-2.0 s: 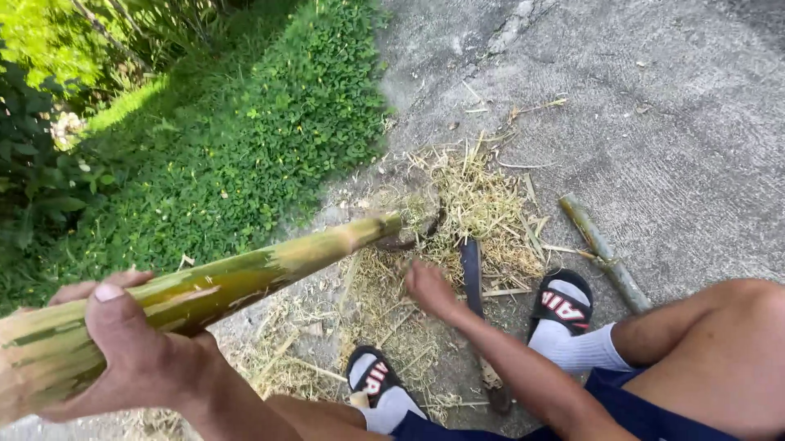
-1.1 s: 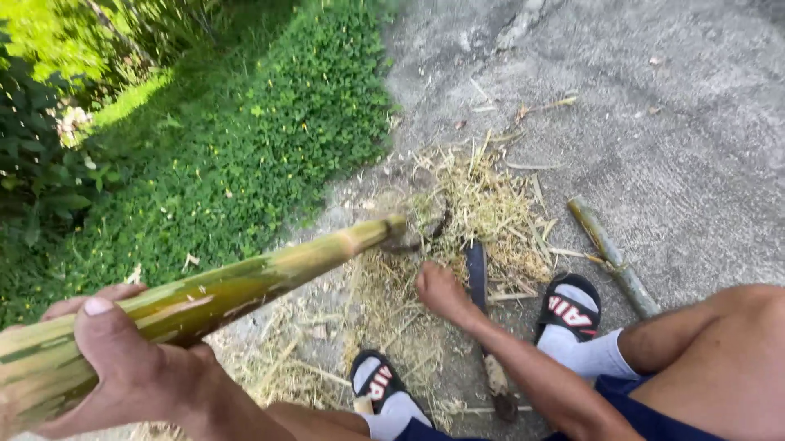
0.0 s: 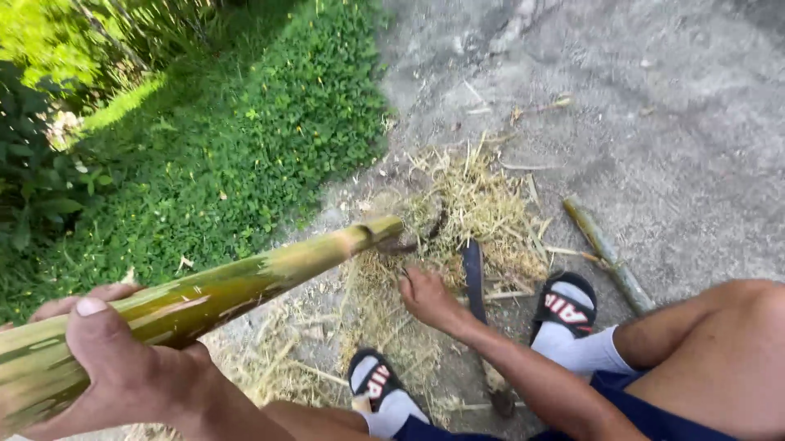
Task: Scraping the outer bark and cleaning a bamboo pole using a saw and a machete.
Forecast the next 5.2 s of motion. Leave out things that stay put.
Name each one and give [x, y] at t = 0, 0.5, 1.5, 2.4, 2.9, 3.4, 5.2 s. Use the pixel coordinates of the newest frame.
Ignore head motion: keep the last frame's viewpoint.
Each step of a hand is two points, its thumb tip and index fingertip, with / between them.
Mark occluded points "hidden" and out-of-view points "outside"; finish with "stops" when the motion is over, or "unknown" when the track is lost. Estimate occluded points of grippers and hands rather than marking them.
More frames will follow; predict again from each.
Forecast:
long green bamboo pole: [208, 303] [206, 315] [211, 323] [215, 297] [215, 306] [215, 304] hidden
thin knife-like scraping blade: [372, 238] [389, 241] [409, 247] [365, 235] [358, 237] [363, 242] [358, 234]
left hand: [93, 307]/outside [92, 306]/outside [89, 302]/[10, 320] [120, 325]/[34, 328] [125, 331]/[43, 342] [129, 325]/[37, 334] unknown
right hand: [405, 276]/[406, 280] [413, 275]/[412, 278] [434, 279]/[437, 284] [405, 266]/[406, 267] [402, 284]/[404, 287] [405, 278]/[403, 289] [409, 278]/[414, 292]

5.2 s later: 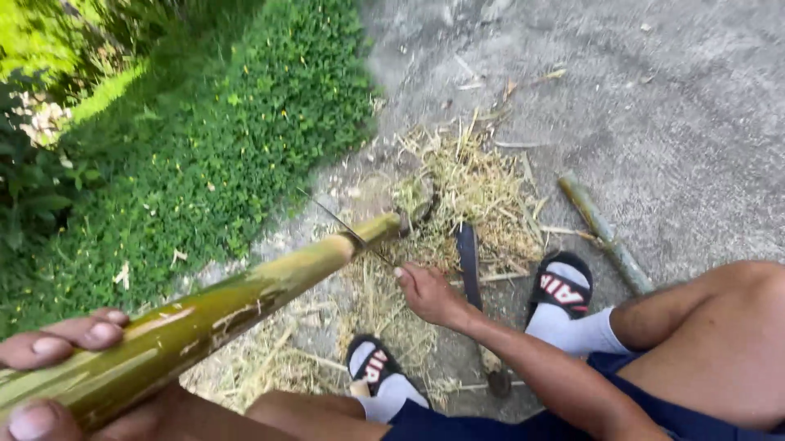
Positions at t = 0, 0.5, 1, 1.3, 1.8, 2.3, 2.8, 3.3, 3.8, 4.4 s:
long green bamboo pole: hidden hidden [203, 361] [212, 344] [205, 343] [217, 341] [207, 336] [201, 345] [196, 342] [199, 350]
thin knife-like scraping blade: [350, 229] [386, 235] [406, 251] [347, 254] [389, 236] [406, 233] [401, 234] [391, 242] [417, 240] [413, 238]
right hand: [402, 271]/[409, 284] [415, 269]/[420, 285] [430, 266]/[434, 283] [399, 282]/[408, 301] [418, 263]/[423, 284] [433, 259]/[434, 279] [427, 244]/[435, 266] [424, 262]/[428, 282] [444, 265]/[451, 289] [440, 261]/[450, 284]

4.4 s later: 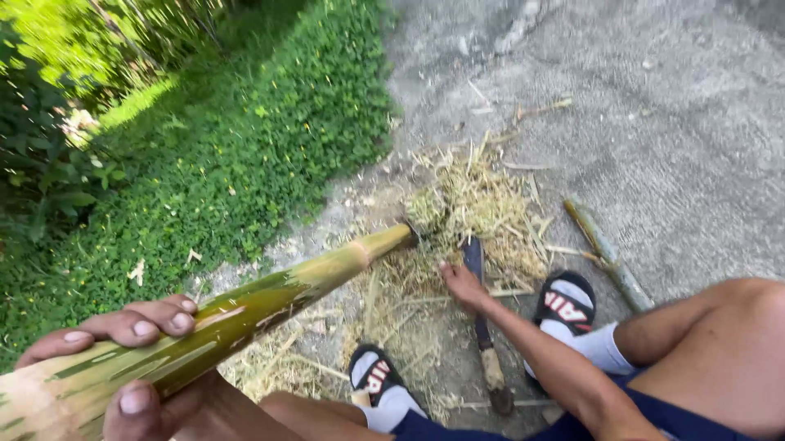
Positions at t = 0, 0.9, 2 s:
thin knife-like scraping blade: [417, 238] [348, 242] [367, 240]
left hand: [126, 367]/[81, 352] [116, 350]/[54, 338] [119, 361]/[60, 358]
right hand: [443, 262]/[451, 285] [392, 277]/[403, 297] [408, 271]/[418, 294]

